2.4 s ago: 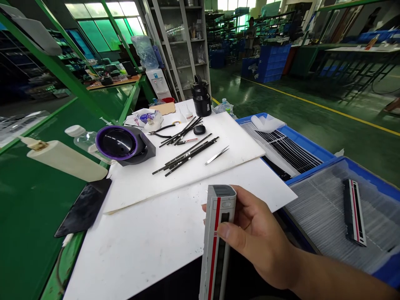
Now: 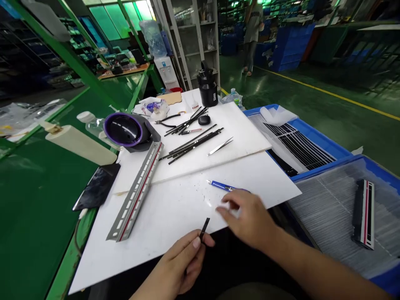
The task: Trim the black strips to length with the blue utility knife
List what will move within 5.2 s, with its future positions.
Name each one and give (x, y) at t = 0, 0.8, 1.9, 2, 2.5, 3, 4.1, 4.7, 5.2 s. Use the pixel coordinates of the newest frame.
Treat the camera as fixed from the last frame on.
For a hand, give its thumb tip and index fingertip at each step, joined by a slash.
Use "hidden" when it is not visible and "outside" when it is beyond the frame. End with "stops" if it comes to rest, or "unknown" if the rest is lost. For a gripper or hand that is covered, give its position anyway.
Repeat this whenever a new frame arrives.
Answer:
thin black strip: (200, 238) outside (204, 238) (204, 238) (203, 238) (197, 260) (192, 286) (191, 289) (191, 291)
blue utility knife: (225, 187) (218, 234) (223, 235) (224, 235) (223, 235) (228, 232) (218, 238) stops
left hand: (201, 235)/(210, 243) (195, 241)/(192, 268) (205, 238)/(197, 267) (205, 238)/(197, 267) (204, 237)/(197, 265) (203, 238)/(209, 258) (207, 234)/(203, 262) stops
right hand: (217, 208)/(218, 204) (237, 241)/(214, 225) (245, 241)/(221, 226) (245, 241)/(222, 226) (244, 239)/(222, 224) (238, 236)/(222, 219) (242, 251)/(218, 229) (242, 250)/(219, 229) (244, 253)/(219, 229)

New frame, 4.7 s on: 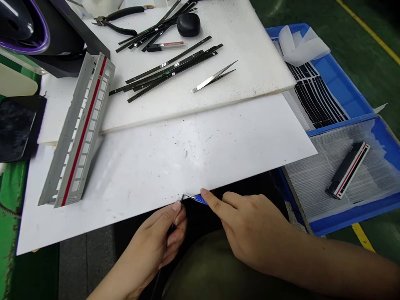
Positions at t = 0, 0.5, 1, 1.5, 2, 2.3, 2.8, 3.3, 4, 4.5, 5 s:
gray model train shell with red stripe: (78, 129) (78, 129) (78, 129) (78, 129) (78, 129) (78, 129) (78, 129) (78, 129) (79, 133) (100, 143) (143, 146)
thin black strip: (161, 262) (162, 264) (161, 266) (161, 266) (163, 234) (160, 235) (157, 223) (171, 222) (181, 206) (188, 160) (165, 157)
blue utility knife: (202, 199) (201, 199) (201, 198) (201, 200) (201, 199) (227, 176) (210, 137) (221, 142) stops
left hand: (184, 200)/(180, 225) (183, 201)/(179, 227) (186, 200)/(179, 225) (185, 200)/(178, 225) (178, 205)/(170, 232) (163, 221)/(155, 258) (163, 214)/(183, 222) (173, 217)/(194, 228) (72, 204)/(66, 182) (39, 233)/(43, 197) (69, 258)/(64, 210)
right hand: (228, 216)/(202, 192) (231, 218)/(202, 194) (231, 219)/(203, 192) (229, 220)/(203, 194) (232, 219)/(204, 192) (246, 192)/(224, 164) (227, 146)/(207, 130) (198, 197)/(179, 195) (233, 146)/(234, 149) (291, 65)/(287, 82) unknown

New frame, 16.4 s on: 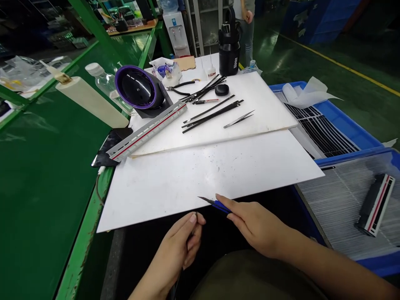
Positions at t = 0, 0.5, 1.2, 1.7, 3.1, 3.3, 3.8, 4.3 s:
left hand: (196, 211)/(203, 224) (196, 208)/(197, 225) (200, 207)/(200, 227) stops
right hand: (230, 215)/(215, 195) (233, 217)/(213, 198) (232, 222)/(205, 206) (232, 221)/(205, 205) (238, 225)/(216, 196) (231, 221)/(215, 197) (230, 219)/(217, 201) (233, 223)/(226, 219)

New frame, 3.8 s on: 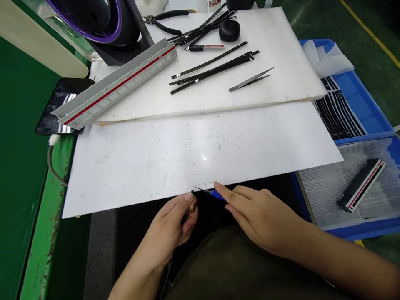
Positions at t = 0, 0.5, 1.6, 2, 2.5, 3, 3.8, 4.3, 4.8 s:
thin black strip: (172, 258) (173, 256) (173, 260) (174, 263) (175, 261) (177, 260) (182, 226) (180, 220) (183, 220)
blue utility knife: (218, 195) (218, 197) (214, 197) (213, 195) (213, 196) (214, 195) (220, 193) (213, 195) (210, 196)
right hand: (230, 207)/(214, 185) (231, 209)/(223, 204) (238, 211)/(219, 194) (237, 209)/(219, 193) (236, 210)/(220, 196) (236, 210)/(220, 195) (234, 206)/(221, 190) (229, 207)/(218, 196) (232, 210)/(217, 196)

